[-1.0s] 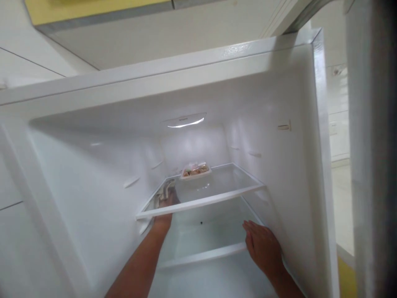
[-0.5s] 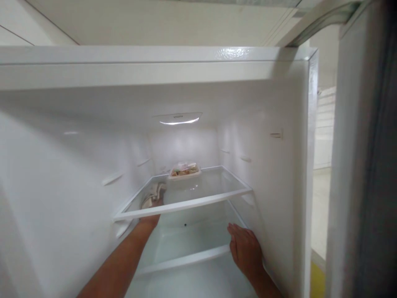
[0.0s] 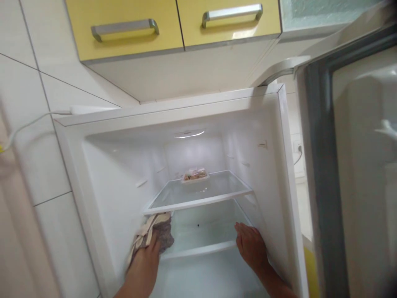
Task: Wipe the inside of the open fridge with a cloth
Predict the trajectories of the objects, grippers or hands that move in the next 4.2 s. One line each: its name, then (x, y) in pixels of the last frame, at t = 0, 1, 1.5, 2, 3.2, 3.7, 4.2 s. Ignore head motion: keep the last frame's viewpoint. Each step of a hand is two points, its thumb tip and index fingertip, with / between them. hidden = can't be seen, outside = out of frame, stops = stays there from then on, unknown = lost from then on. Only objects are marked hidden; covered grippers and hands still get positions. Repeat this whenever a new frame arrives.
brown and cream patterned cloth: (152, 236) hidden hidden hidden hidden hidden (168, 216)

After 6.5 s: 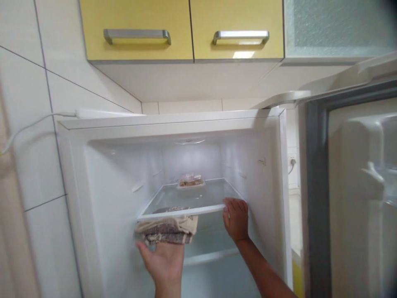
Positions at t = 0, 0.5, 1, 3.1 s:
brown and cream patterned cloth: (168, 227) (190, 198) hidden (222, 218)
left hand: (139, 244)/(154, 219) (177, 195)/(186, 186) unknown

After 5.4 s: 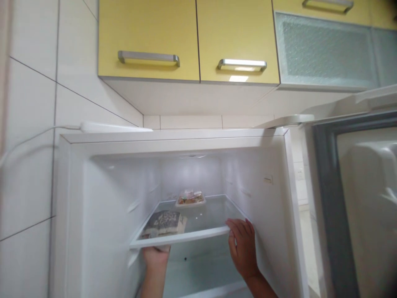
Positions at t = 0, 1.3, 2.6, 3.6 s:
brown and cream patterned cloth: (164, 224) (142, 216) (167, 200) (217, 226)
left hand: (150, 228)/(158, 218) (172, 243)/(172, 218) (178, 206)/(176, 204) unknown
right hand: (232, 232)/(225, 224) (232, 233)/(225, 222) (233, 233)/(225, 222) (216, 211)/(213, 206)

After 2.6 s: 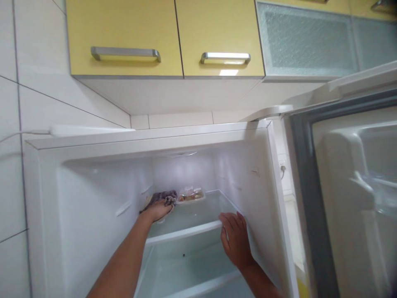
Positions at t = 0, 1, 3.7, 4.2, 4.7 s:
brown and cream patterned cloth: (161, 201) (209, 223) hidden hidden (151, 222)
right hand: (226, 228)/(218, 219) (207, 208)/(205, 203) unknown

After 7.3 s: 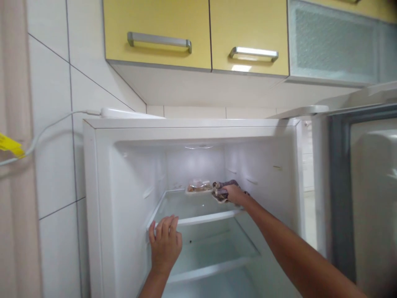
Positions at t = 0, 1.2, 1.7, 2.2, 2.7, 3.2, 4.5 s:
brown and cream patterned cloth: (226, 190) (244, 178) (230, 173) (240, 173) (257, 172) (244, 161) (254, 181)
right hand: (227, 197)/(221, 192) (239, 194)/(235, 190) (221, 187)/(221, 183) unknown

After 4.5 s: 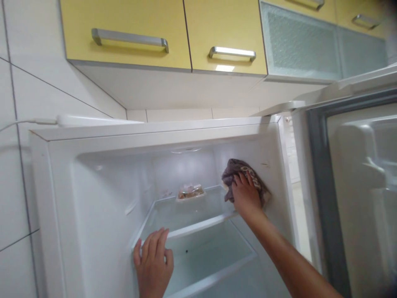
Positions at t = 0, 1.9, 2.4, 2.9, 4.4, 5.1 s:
brown and cream patterned cloth: (244, 181) (169, 175) (191, 167) (208, 173) (166, 187) (211, 176)
right hand: (232, 192)/(232, 187) (166, 182)/(160, 178) (192, 171)/(187, 164) (201, 178)/(204, 175) (161, 194)/(162, 194) (204, 184)/(206, 179)

